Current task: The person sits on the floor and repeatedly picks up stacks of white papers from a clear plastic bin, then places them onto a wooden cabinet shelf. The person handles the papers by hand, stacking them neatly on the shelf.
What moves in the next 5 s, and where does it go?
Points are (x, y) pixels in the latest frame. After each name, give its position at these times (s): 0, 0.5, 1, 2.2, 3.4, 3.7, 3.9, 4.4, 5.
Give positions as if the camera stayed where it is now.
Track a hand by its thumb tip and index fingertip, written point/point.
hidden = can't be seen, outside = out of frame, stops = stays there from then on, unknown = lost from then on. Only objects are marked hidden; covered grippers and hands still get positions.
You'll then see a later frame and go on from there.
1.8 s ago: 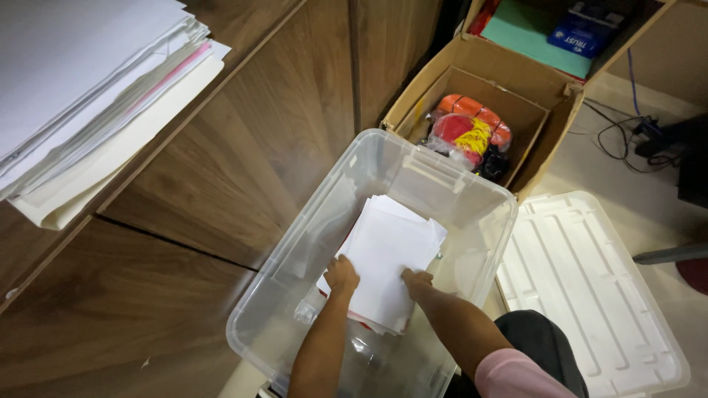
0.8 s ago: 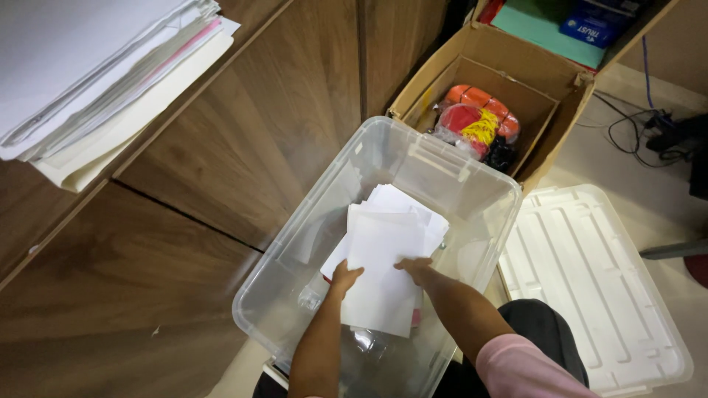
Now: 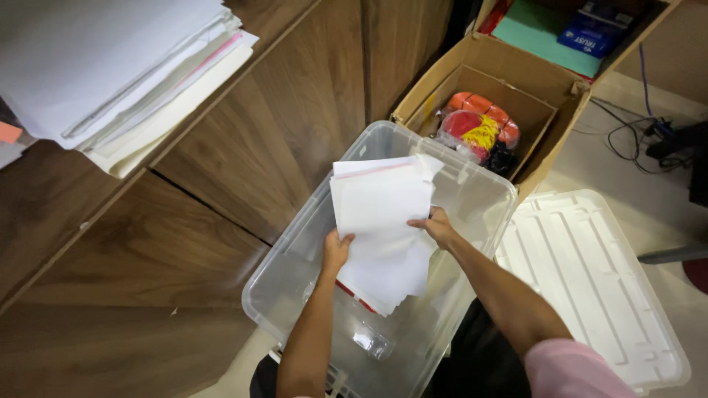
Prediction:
bunch of white papers with a pink sheet: (382, 227) (380, 239) (376, 258) (371, 260) (379, 246) (380, 235) (381, 202) (199, 67) outside
left hand: (355, 235)/(350, 229) (351, 244)/(343, 234) (354, 267)/(341, 247) (355, 265)/(336, 252) (355, 231)/(351, 223) (356, 229)/(353, 225) (352, 206)/(347, 198) (136, 76)/(97, 44) (93, 80)/(61, 49)
right hand: (408, 225)/(409, 218) (406, 242)/(412, 237) (398, 271)/(398, 261) (386, 245)/(390, 241) (393, 220)/(394, 206) (394, 216)/(398, 205) (403, 183)/(406, 175) (270, 58)/(269, 30) outside

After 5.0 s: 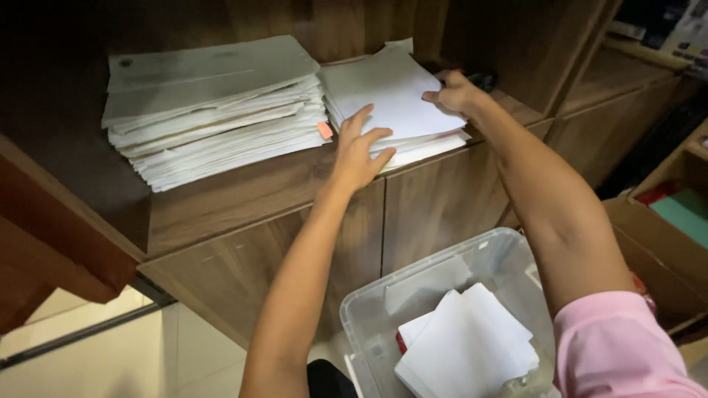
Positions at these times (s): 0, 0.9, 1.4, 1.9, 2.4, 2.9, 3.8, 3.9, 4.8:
bunch of white papers with a pink sheet: (385, 97) (388, 101) (369, 141) stops
bunch of white papers: (459, 348) (459, 348) (459, 348) (472, 356) (467, 362) (475, 352) (479, 331) (483, 330) (414, 135)
left hand: (392, 150)/(389, 131) (386, 143)/(382, 133) (411, 188)/(413, 182) (446, 350)/(440, 333) (439, 347)/(436, 335) (438, 339)/(440, 322) (447, 331)/(444, 327) (451, 325)/(450, 321) (368, 171)/(344, 127)
right hand: (425, 96)/(441, 80) (449, 90)/(448, 95) (516, 260)/(515, 269) (493, 359)/(505, 375) (487, 370)/(499, 386) (497, 363)/(507, 367) (499, 345)/(504, 346) (504, 338)/(512, 339) (454, 162)/(451, 143)

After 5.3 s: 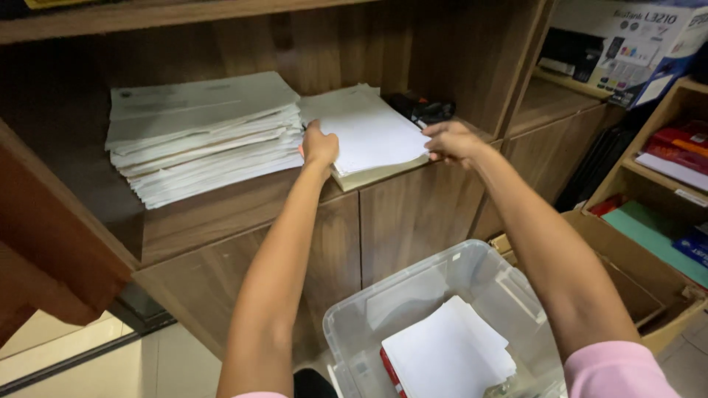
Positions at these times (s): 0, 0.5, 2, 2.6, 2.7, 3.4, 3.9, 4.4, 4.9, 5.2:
bunch of white papers: (365, 130) (363, 118) (349, 157) stops
bunch of white papers: (448, 354) (448, 354) (465, 362) (465, 374) (464, 378) (464, 382) (462, 383) (460, 373) (459, 360) (461, 211)
left hand: (329, 138)/(316, 119) (369, 162)/(359, 140) (439, 342)/(440, 331) (429, 366)/(423, 349) (428, 369)/(423, 352) (431, 373)/(430, 356) (423, 366)/(429, 353) (431, 347)/(431, 335) (435, 332)/(434, 323) (428, 247)/(415, 219)
right hand: (425, 145)/(423, 135) (422, 132)/(422, 121) (476, 378)/(488, 395) (473, 390)/outside (474, 395)/outside (477, 389)/outside (477, 376)/(506, 394) (480, 358)/(487, 352) (487, 332)/(491, 334) (489, 230)/(499, 210)

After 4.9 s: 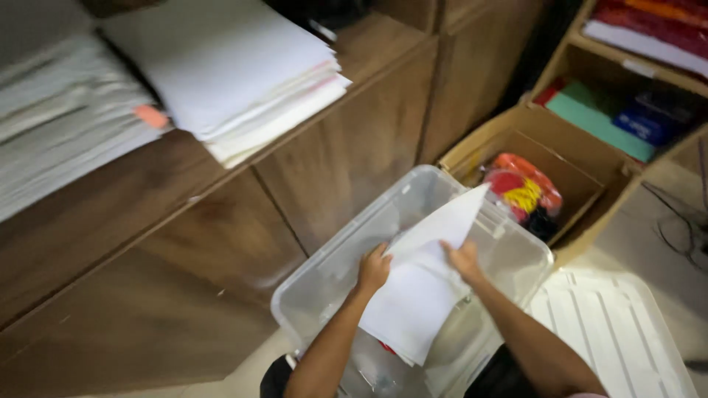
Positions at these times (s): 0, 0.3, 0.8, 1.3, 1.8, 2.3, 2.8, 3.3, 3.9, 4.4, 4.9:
bunch of white papers: (418, 271) (399, 117) (257, 34) (239, 19) (254, 39) (213, 81) stops
bunch of white papers: hidden (404, 276) (404, 276) (404, 276) (404, 276) (404, 276) (419, 270) (420, 277) (415, 260) stops
left hand: (391, 253)/(389, 244) (360, 175)/(338, 142) (210, 57)/(139, 15) (245, 79)/(227, 61) (248, 89)/(222, 67) (392, 234)/(390, 230) (393, 279)/(380, 263) (391, 278)/(390, 264) (389, 241)/(383, 232) (399, 251)/(387, 237) (396, 255)/(393, 245)
right hand: (442, 239)/(446, 239) (432, 136)/(443, 108) (325, 45)/(329, 23) (300, 10)/outside (362, 25)/(362, 30) (430, 269)/(436, 270) (430, 286)/(448, 296) (436, 274)/(448, 280) (434, 247)/(438, 237) (431, 255)/(436, 250) (433, 255)/(437, 258)

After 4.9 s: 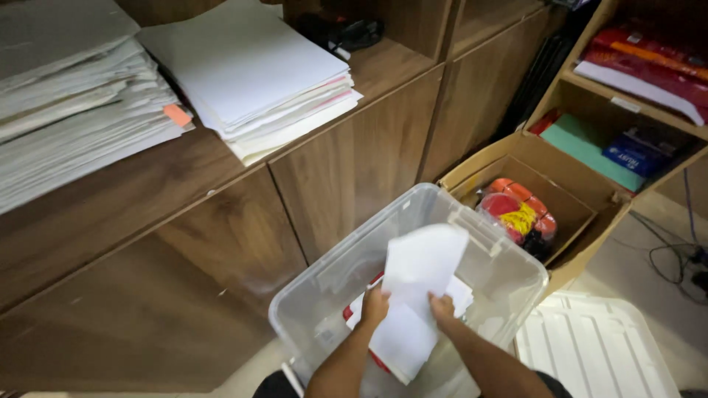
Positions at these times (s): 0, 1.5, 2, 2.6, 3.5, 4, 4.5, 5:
bunch of white papers: (414, 296) (219, 69) (192, 63) (210, 69) (224, 72) (224, 73) (217, 74) (226, 83)
left hand: (390, 294)/(388, 283) (226, 147)/(199, 114) (208, 136)/(192, 116) (203, 131)/(187, 111) (206, 133)/(168, 109) (211, 134)/(173, 112) (212, 138)/(183, 112) (211, 138)/(186, 114)
right hand: (429, 294)/(433, 297) (292, 62)/(289, 41) (259, 65)/(275, 31) (277, 77)/(293, 63) (310, 49)/(306, 54) (308, 48)/(302, 59) (285, 100)/(284, 79) (302, 93)/(306, 84)

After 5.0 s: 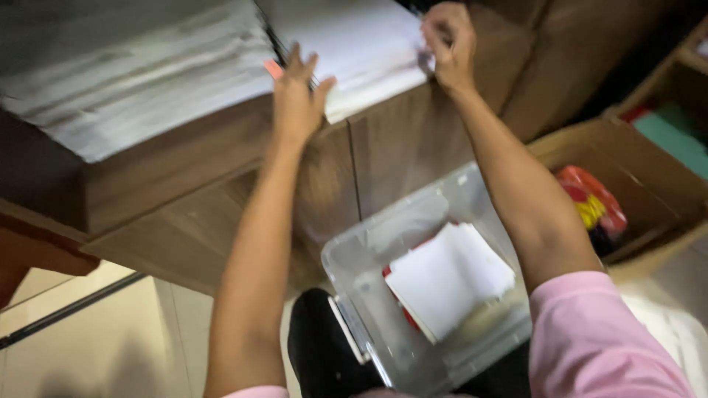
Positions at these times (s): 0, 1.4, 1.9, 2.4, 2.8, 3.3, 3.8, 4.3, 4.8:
bunch of white papers: (343, 28) (322, 26) (322, 26) (322, 26) (322, 26) hidden hidden hidden hidden
bunch of white papers: (448, 279) (452, 281) (443, 289) (441, 297) (440, 300) (446, 299) (450, 297) (446, 297) (463, 275)
left hand: (333, 80)/(315, 55) (420, 285)/(418, 265) (409, 286)/(406, 268) (413, 287)/(407, 265) (409, 280)/(408, 267) (430, 291)/(430, 275) (428, 284)/(426, 264) (424, 284)/(420, 271) (440, 260)/(445, 259)
right hand: (421, 43)/(425, 34) (465, 268)/(475, 280) (455, 298)/(464, 312) (455, 292)/(460, 300) (455, 296)/(458, 303) (461, 297)/(483, 310) (468, 299)/(488, 306) (474, 286)/(484, 299) (482, 265)/(486, 254)

